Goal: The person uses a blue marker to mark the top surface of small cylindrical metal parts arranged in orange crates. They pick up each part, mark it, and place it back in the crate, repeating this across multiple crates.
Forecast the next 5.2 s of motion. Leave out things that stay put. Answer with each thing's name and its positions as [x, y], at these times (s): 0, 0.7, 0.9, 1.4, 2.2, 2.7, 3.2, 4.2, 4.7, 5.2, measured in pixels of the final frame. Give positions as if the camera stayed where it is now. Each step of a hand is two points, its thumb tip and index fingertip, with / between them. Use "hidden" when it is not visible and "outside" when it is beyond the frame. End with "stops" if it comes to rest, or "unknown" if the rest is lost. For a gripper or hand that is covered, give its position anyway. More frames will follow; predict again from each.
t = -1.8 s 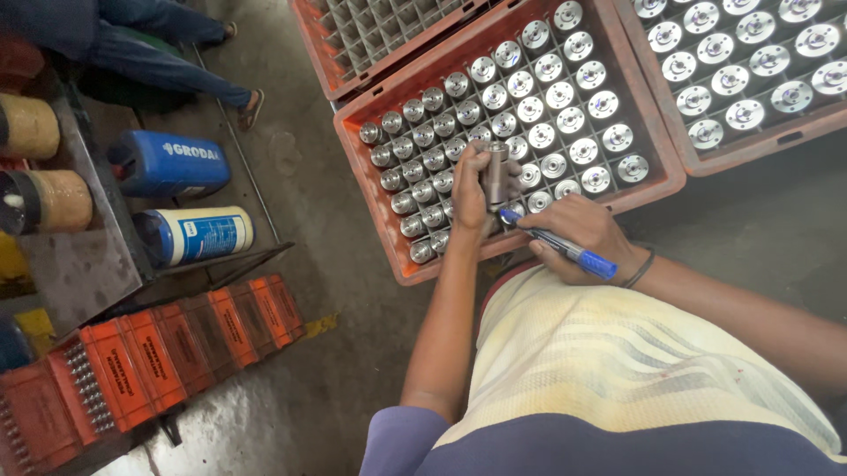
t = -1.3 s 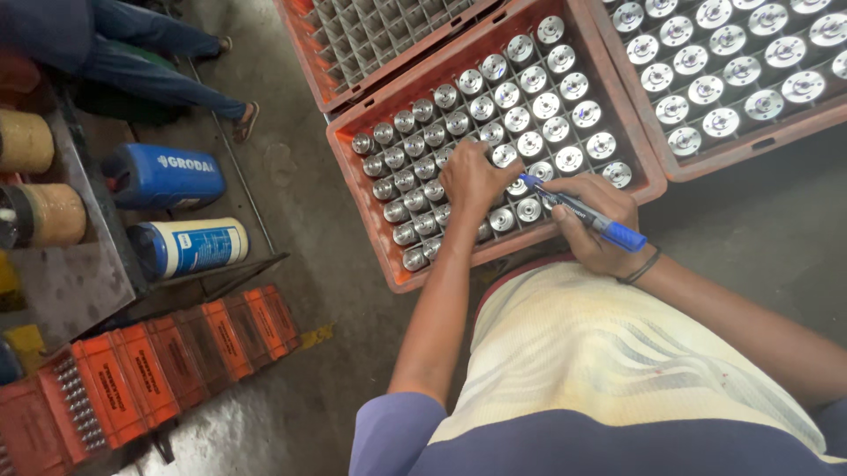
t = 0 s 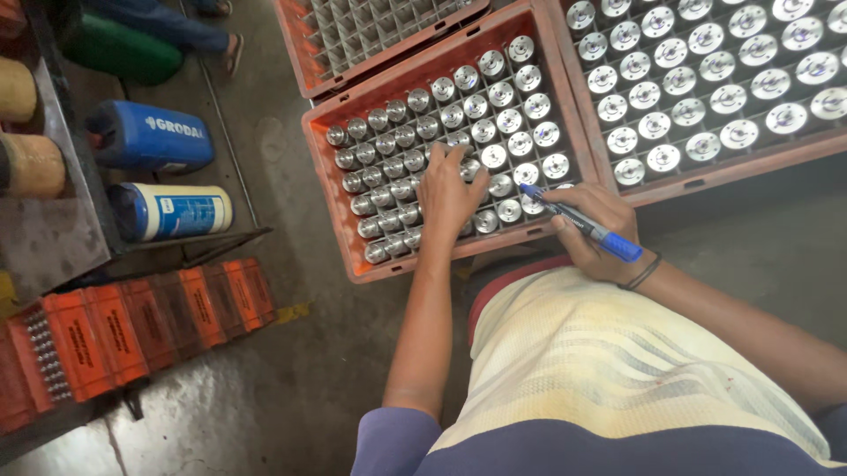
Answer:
blue marker: [586, 225] [535, 251] [533, 256] [583, 204] [601, 181] [566, 218] [575, 207] [566, 181] [555, 206] [575, 175]
flanged metal cylinder: [494, 156] [488, 179] [485, 186] [500, 150] [481, 90] stops
flanged metal cylinder: [483, 131] [483, 131] [483, 131] [483, 131] [484, 134] [497, 156] [488, 152] hidden hidden [470, 105]
flanged metal cylinder: [475, 106] [475, 106] [475, 106] [475, 106] [475, 106] [475, 106] [475, 106] [494, 148] [488, 147] [465, 86]
flanged metal cylinder: [466, 78] [466, 78] [466, 78] [466, 78] [466, 78] [466, 78] [466, 78] [466, 78] [466, 78] [462, 96]
left hand: [484, 171]/[465, 149] [470, 150]/[478, 137] [486, 164]/[483, 156] [504, 172]/[491, 149] [498, 146]/[467, 130] [481, 134]/[503, 134] [484, 134]/[490, 133] [475, 115]/[498, 113] [479, 125]/[490, 109] [482, 100]/[452, 84]
right hand: [556, 216]/[550, 196] [512, 237]/[502, 217] [510, 241]/[502, 221] [554, 192]/[550, 173] [567, 175]/[559, 156] [540, 198]/[530, 180] [543, 201]/[534, 185] [530, 183]/[521, 165] [532, 197]/[521, 179] [545, 169]/[538, 151]

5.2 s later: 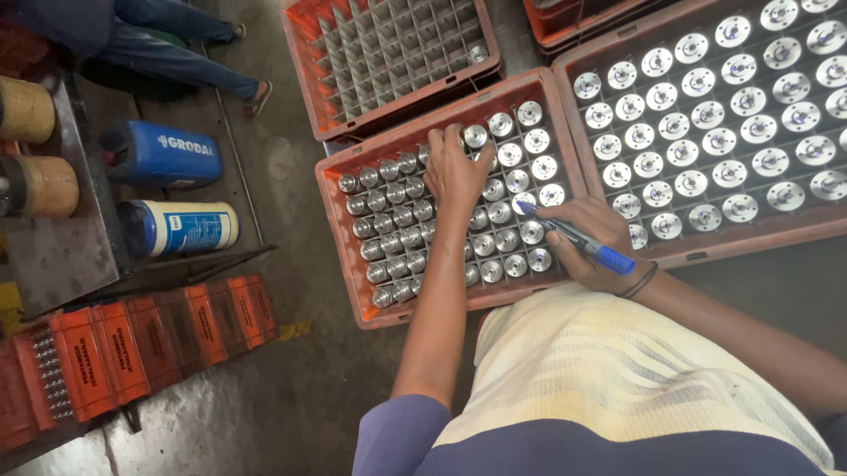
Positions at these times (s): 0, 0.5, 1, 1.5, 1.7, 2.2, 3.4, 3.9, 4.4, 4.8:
blue marker: [580, 239] [557, 256] [557, 259] [573, 236] [572, 232] [551, 239] [543, 229] [526, 233] [526, 252] [535, 238]
flanged metal cylinder: [474, 136] [479, 149] [485, 163] stops
flanged metal cylinder: [472, 152] [467, 169] [497, 198] [482, 135] stops
flanged metal cylinder: [453, 146] [453, 146] [453, 146] [453, 146] [453, 147] [486, 195] [454, 146] stops
flanged metal cylinder: [429, 155] [429, 155] [429, 155] [429, 155] [429, 155] [429, 155] [431, 156] [469, 189] [464, 197] [420, 160]
left hand: [490, 150]/[460, 133] [445, 140]/[475, 140] [500, 174]/[494, 171] [485, 160]/[454, 131] [469, 158]/[443, 150] [467, 167]/[493, 164] [447, 161]/[417, 143] [452, 170]/[467, 164] [457, 175]/[465, 171] [427, 172]/[408, 156]
right hand: [550, 231]/[544, 214] [535, 245]/[526, 226] [533, 249]/[525, 230] [542, 226]/[538, 209] [543, 223]/[537, 206] [520, 238]/[510, 220] [517, 225]/[510, 208] [499, 240]/[487, 223] [500, 245]/[491, 228] [506, 235]/[498, 218]

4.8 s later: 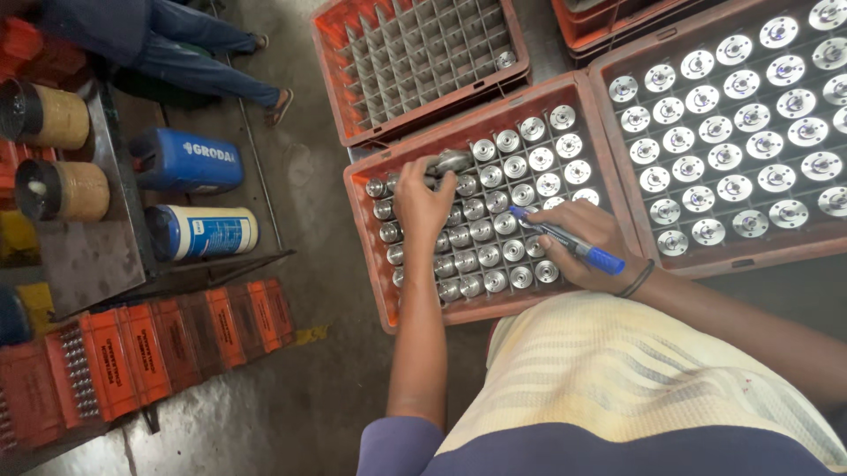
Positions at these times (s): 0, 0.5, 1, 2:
blue marker: [570, 242] [551, 268] [562, 263] [554, 260]
flanged metal cylinder: [466, 185] [455, 191] [494, 204] hidden
left hand: [455, 176]/[435, 160] [441, 181]/[461, 168] [490, 189]/[491, 181] [472, 166]/[495, 159]
right hand: [541, 239]/[533, 222] [529, 258]/[519, 242] [533, 262]/[525, 245] [532, 253]/[522, 233]

